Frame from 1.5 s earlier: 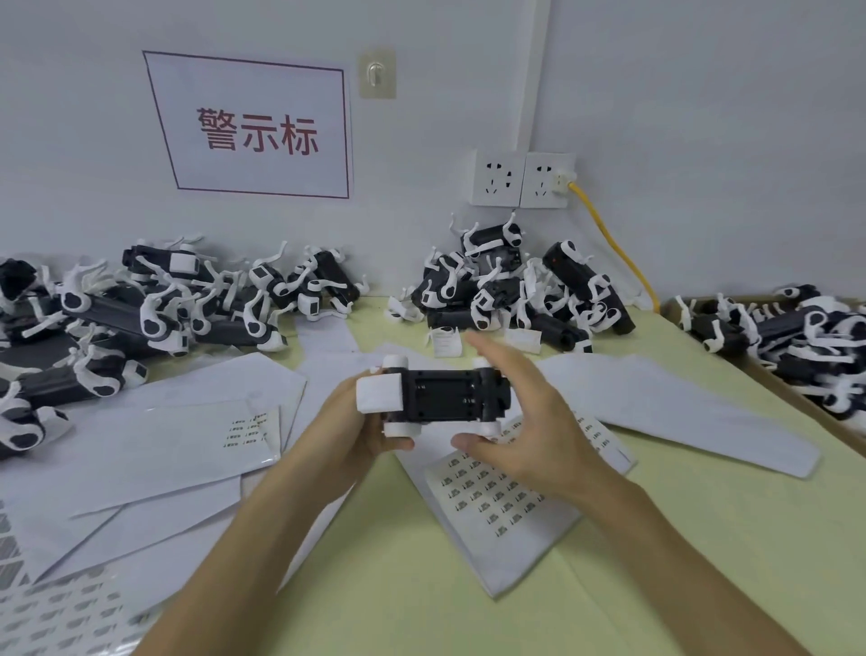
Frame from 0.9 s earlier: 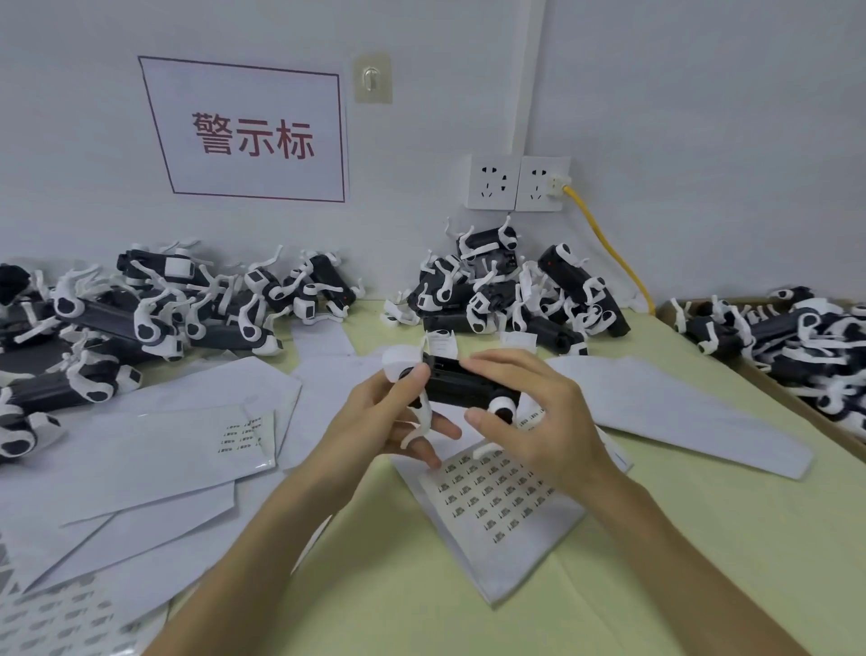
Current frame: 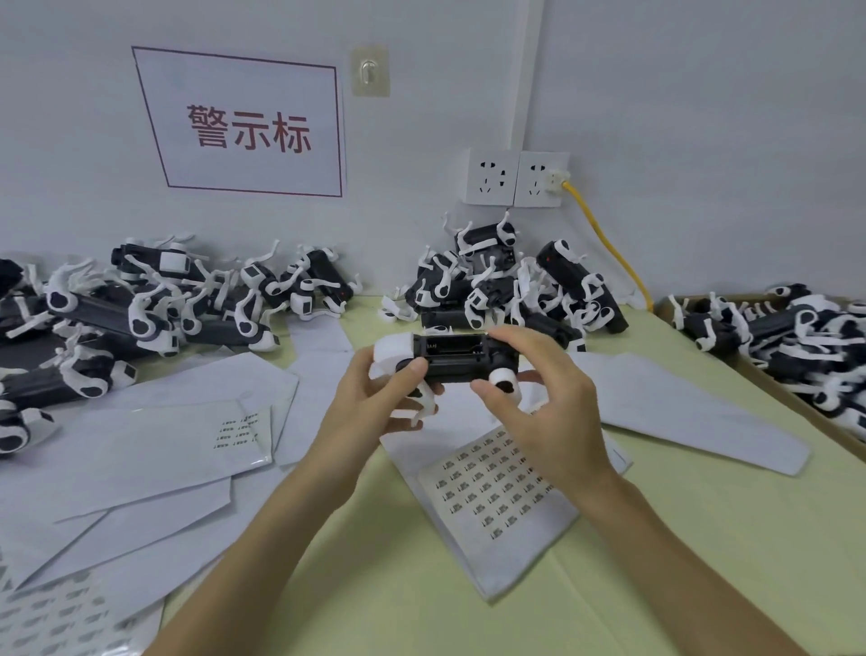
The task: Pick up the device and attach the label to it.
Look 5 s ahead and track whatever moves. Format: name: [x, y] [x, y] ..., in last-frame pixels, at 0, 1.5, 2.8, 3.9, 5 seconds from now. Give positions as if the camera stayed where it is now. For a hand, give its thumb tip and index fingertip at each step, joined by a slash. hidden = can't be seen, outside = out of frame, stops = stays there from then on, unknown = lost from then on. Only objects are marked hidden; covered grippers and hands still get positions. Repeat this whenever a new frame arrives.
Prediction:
black and white toy robot dog: [447, 360] [465, 363] [465, 363] [465, 363] [421, 389]
left hand: [425, 359]/[415, 352] [447, 441]/[457, 447] [451, 412]/[456, 412] [450, 406]/[464, 394] [432, 411]/[428, 363]
right hand: [481, 378]/[495, 329] [452, 450]/[458, 429] [460, 422]/[455, 387] [463, 398]/[466, 397] [449, 425]/[470, 322]

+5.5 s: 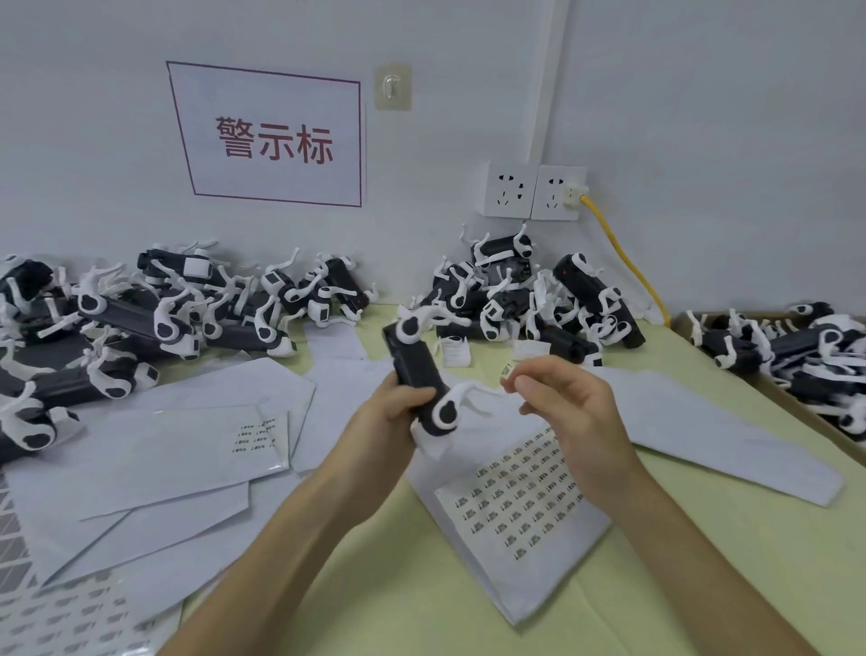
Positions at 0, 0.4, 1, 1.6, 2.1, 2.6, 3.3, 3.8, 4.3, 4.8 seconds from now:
black and white toy robot dog: [421, 375] [472, 422] [474, 423] [476, 424] [473, 425] [476, 424] [481, 434] [482, 434] [467, 412] [472, 436]
left hand: [442, 399]/[447, 374] [494, 443]/[479, 408] [504, 446]/[479, 407] [511, 450]/[476, 407] [503, 452]/[470, 408] [502, 449]/[481, 406] [498, 457]/[505, 408] [503, 446]/[513, 407] [483, 421]/[495, 410] [450, 389]/[492, 441]
right hand: [517, 388]/[507, 381] [500, 395]/[492, 403] [491, 397]/[489, 408] [492, 393]/[492, 405] [489, 397]/[491, 412] [489, 396]/[506, 426] [491, 405]/[486, 424] [492, 404]/[481, 420] [491, 416]/[501, 426] [512, 401]/[483, 392]

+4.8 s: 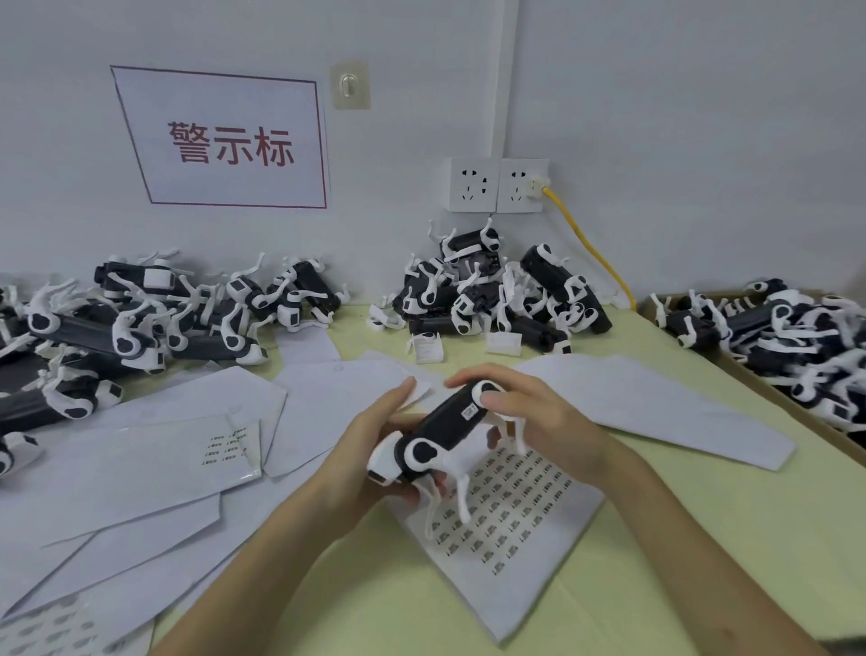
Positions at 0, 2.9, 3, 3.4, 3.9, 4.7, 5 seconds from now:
black and white toy robot dog: [314, 287] [315, 293] [337, 288] [409, 382] [430, 411] [335, 368] [362, 382]
white sheet of small labels: [497, 511] [497, 511] [497, 511] [497, 511] [497, 511] [518, 504] [478, 465]
right hand: [477, 393]/[450, 387] [361, 284]/[351, 299] [382, 273]/[372, 297] [465, 352]/[440, 353] [490, 329]/[443, 379] [479, 482]/[471, 479] [454, 427]/[451, 427]

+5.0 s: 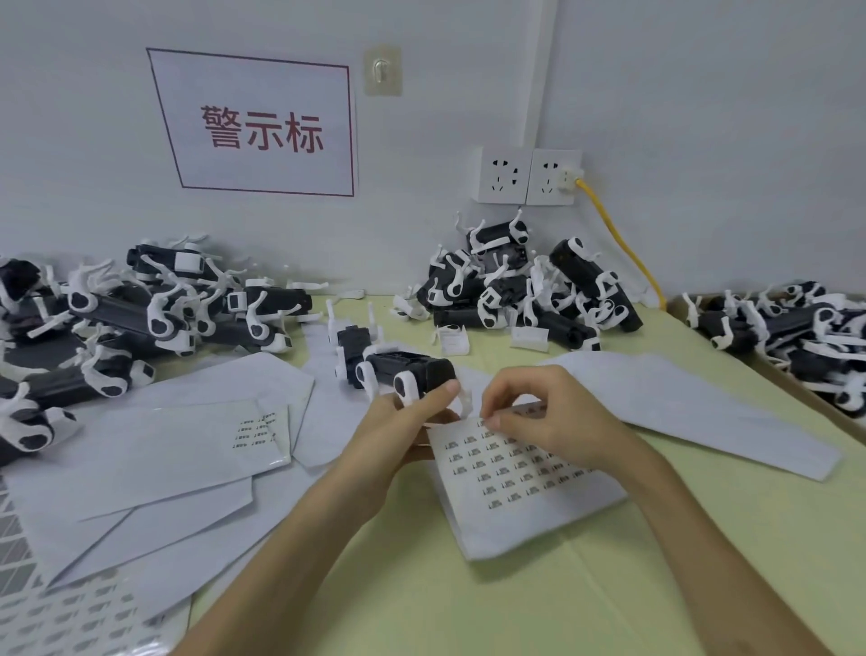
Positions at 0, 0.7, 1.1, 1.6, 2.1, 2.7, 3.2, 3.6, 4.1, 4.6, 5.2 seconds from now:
black and white toy robot dog: [403, 371] [399, 371] [397, 372] [394, 367] [393, 369] [388, 365] [434, 336] [493, 359] [453, 381] [457, 388] [461, 395]
white sheet of small labels: [521, 460] [509, 460] [502, 461] [497, 446] [500, 445] [531, 490] stops
left hand: [459, 385]/[455, 403] [462, 413]/[469, 410] [460, 410]/[469, 402] [446, 402]/[454, 395] [444, 402]/[453, 394] [428, 401]/[435, 409] [476, 421]/[453, 372] [403, 345]/[452, 371] [470, 393]/[466, 370] [486, 408]/[460, 369] [488, 412]/[462, 366]
right hand: [487, 421]/[485, 421] [469, 425]/[464, 407] [462, 428]/[460, 410] [459, 411]/[453, 394] [464, 407]/[459, 402] [476, 385]/[472, 334] [469, 387]/[518, 303] [558, 347]/[542, 305] [540, 333]/[531, 324] [485, 367]/[487, 353] [484, 366]/[504, 304]

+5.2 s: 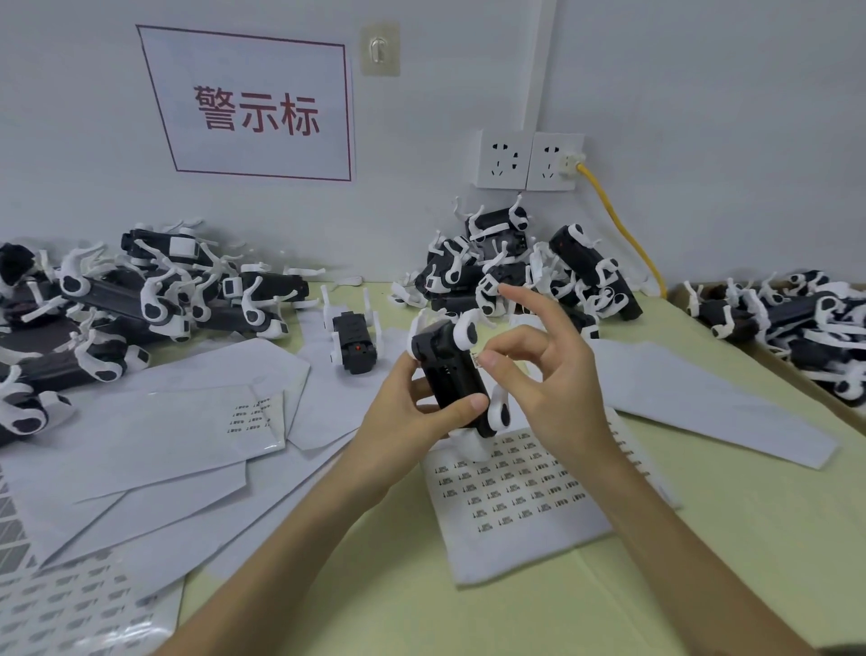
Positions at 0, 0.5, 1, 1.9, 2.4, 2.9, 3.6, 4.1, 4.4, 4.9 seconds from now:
black and white toy robot dog: [456, 380] [456, 385] [455, 383] [456, 385] [453, 385] [442, 366] [451, 376] [445, 381] [449, 391] [449, 395]
left hand: [482, 398]/[457, 352] [483, 402]/[457, 352] [484, 400]/[454, 349] [484, 403]/[455, 353] [480, 400]/[460, 363] [441, 372]/[465, 372] [462, 378]/[460, 375] [461, 363]/[459, 387] [464, 375]/[460, 393] [457, 391]/[461, 399]
right hand: [479, 352]/[500, 289] [478, 358]/[493, 303] [478, 358]/[493, 308] [476, 360]/[489, 317] [470, 357]/[483, 352] [478, 346]/[477, 360] [471, 357]/[472, 355] [464, 365]/[467, 357] [467, 366]/[471, 364] [463, 373]/[480, 375]

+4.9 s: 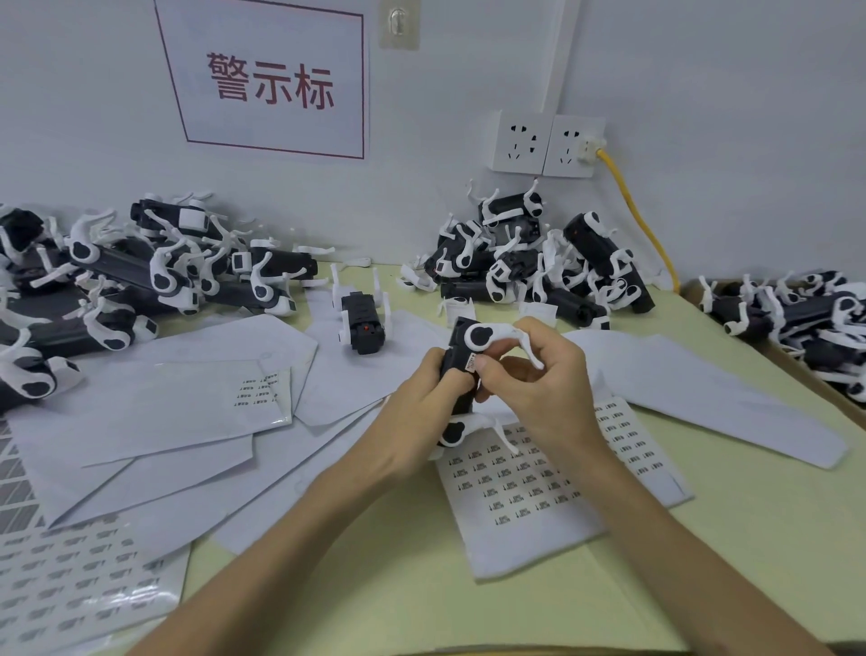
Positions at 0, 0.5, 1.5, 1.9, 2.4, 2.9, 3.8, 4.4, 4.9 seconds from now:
black and white toy robot dog: [460, 377] [462, 375] [457, 365] [468, 368] [515, 339] hidden hidden hidden hidden
black and white toy robot dog: [361, 322] [361, 322] [361, 322] [361, 322] [361, 322] [361, 322] [363, 317] [445, 310] [434, 325]
left hand: [468, 373]/[471, 382] [473, 377]/[467, 372] [477, 378]/[472, 356] [474, 348]/[472, 384] [377, 314]/[409, 332] [391, 325]/[413, 329] [459, 396]/[455, 369] [403, 292]/[434, 310] [392, 288]/[417, 288]
right hand: [474, 356]/[492, 358] [473, 361]/[477, 347] [482, 343]/[476, 331] [500, 348]/[479, 307] [557, 313]/[535, 346] [665, 287]/[631, 272] [389, 312]/[406, 328] [489, 315]/[462, 326] [506, 343]/[495, 272]

